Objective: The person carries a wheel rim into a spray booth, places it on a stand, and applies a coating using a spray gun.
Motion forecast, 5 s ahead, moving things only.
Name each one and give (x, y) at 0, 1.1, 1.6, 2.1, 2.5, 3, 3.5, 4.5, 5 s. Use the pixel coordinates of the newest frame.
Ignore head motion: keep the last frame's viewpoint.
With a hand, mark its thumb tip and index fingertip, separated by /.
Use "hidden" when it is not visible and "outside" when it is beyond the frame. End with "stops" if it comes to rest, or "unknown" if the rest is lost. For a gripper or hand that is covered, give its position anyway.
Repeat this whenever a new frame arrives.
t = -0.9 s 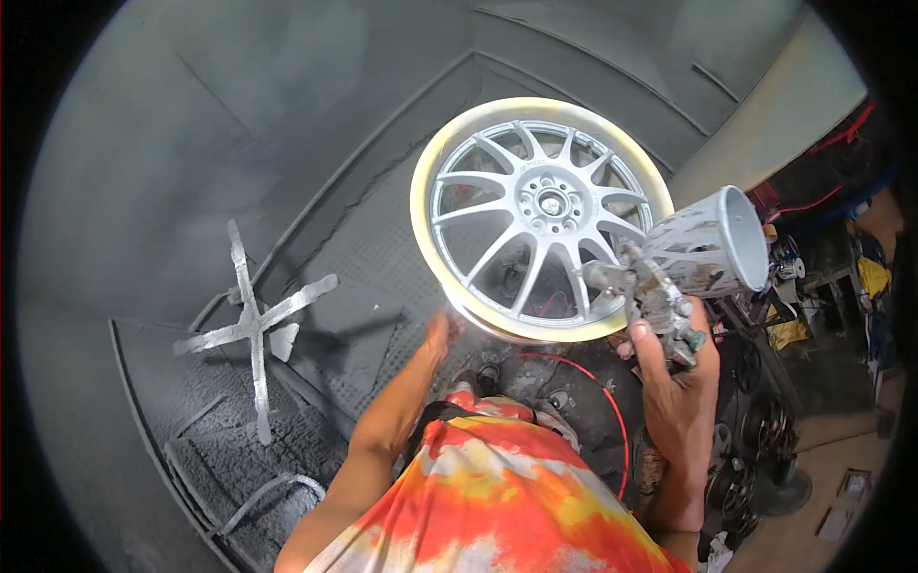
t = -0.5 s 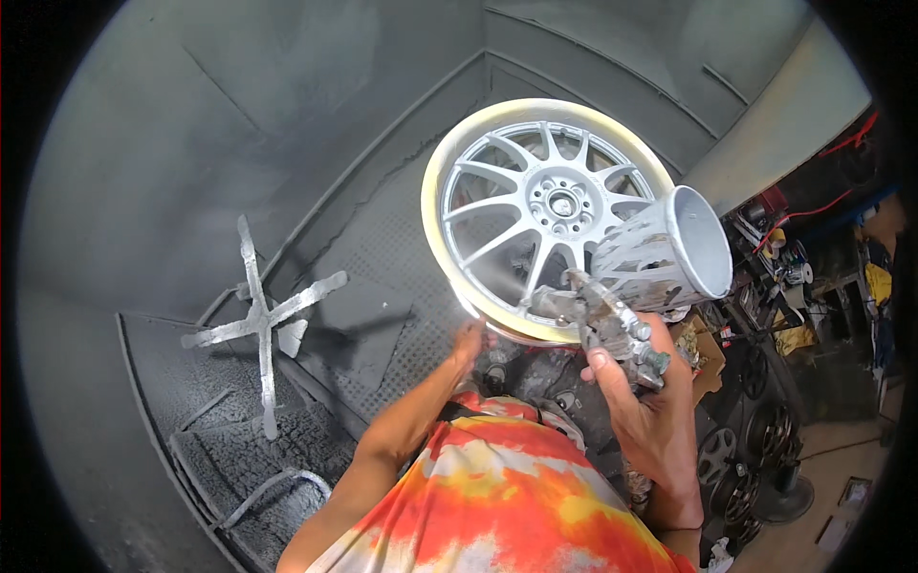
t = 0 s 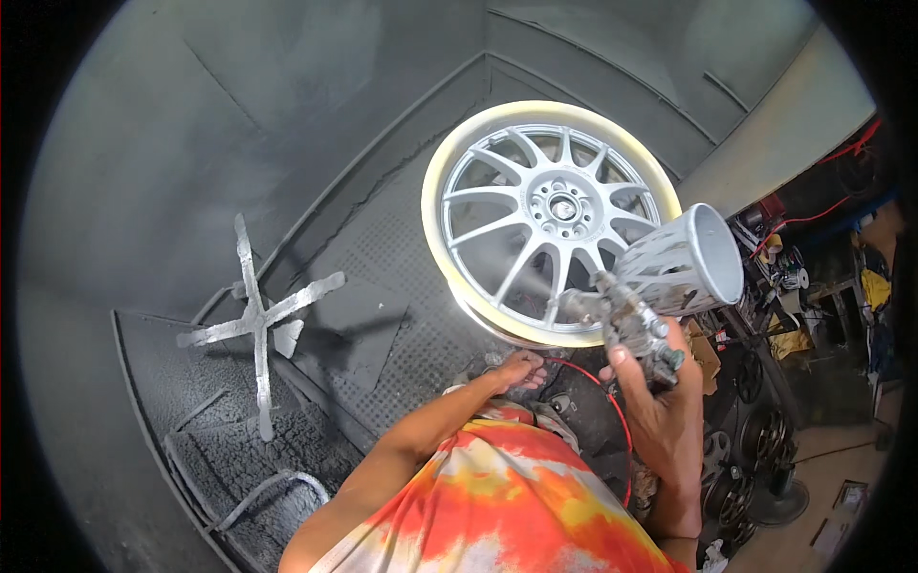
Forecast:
silver wheel rim with masked edge: (561, 209) (561, 208) (552, 210) (547, 208) stops
spray gun with paint cup: (635, 308) (698, 316) (763, 338) (767, 297) (755, 296) (757, 298) (744, 302) (764, 330) (800, 314)
red air hose: (621, 413) (642, 424) (642, 445) (658, 447) (648, 447) (635, 444) (652, 448) (646, 433) (697, 461)
left hand: (539, 358)/(541, 361) (482, 322)/(508, 335) (494, 324)/(520, 338) (477, 318)/(499, 331) (454, 290)/(471, 303) (452, 309)/(470, 319) (462, 315)/(478, 323) (552, 396)/(550, 406) (756, 434)/(762, 422)
right hand: (622, 346)/(629, 327) (674, 357)/(678, 337) (747, 353)/(747, 342) (751, 310)/(752, 302) (743, 307)/(742, 295) (742, 312)/(743, 304) (731, 318)/(732, 304) (748, 348)/(749, 331) (796, 337)/(791, 327)

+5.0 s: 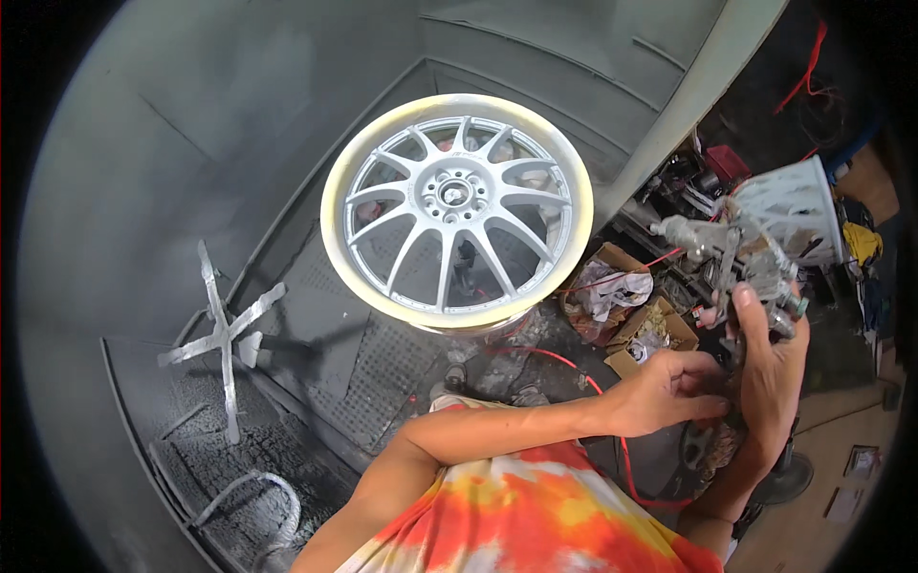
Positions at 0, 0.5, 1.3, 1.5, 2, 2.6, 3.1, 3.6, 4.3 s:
spray gun with paint cup: (746, 255) (708, 189) (634, 160) (632, 127) (647, 143) (611, 233) (608, 97) (415, 86) (505, 57)
red air hose: (625, 451) (676, 424) (636, 407) (614, 417) (628, 423) (657, 412) (614, 393) (562, 364) (603, 365)
left hand: (715, 414)/(723, 398) (692, 341)/(702, 337) (485, 307)/(504, 318) (369, 285)/(384, 295) (338, 286)/(362, 278) (356, 296)/(370, 287) (342, 262)/(361, 269) (329, 228)/(340, 241) (420, 327)/(435, 326)
right hand: (744, 285)/(738, 275) (709, 221)/(705, 191) (638, 190)/(639, 163) (636, 162)/(634, 148) (639, 179)/(637, 159) (611, 261)/(612, 236) (598, 118)/(604, 113) (413, 107)/(420, 110) (489, 72)/(506, 63)

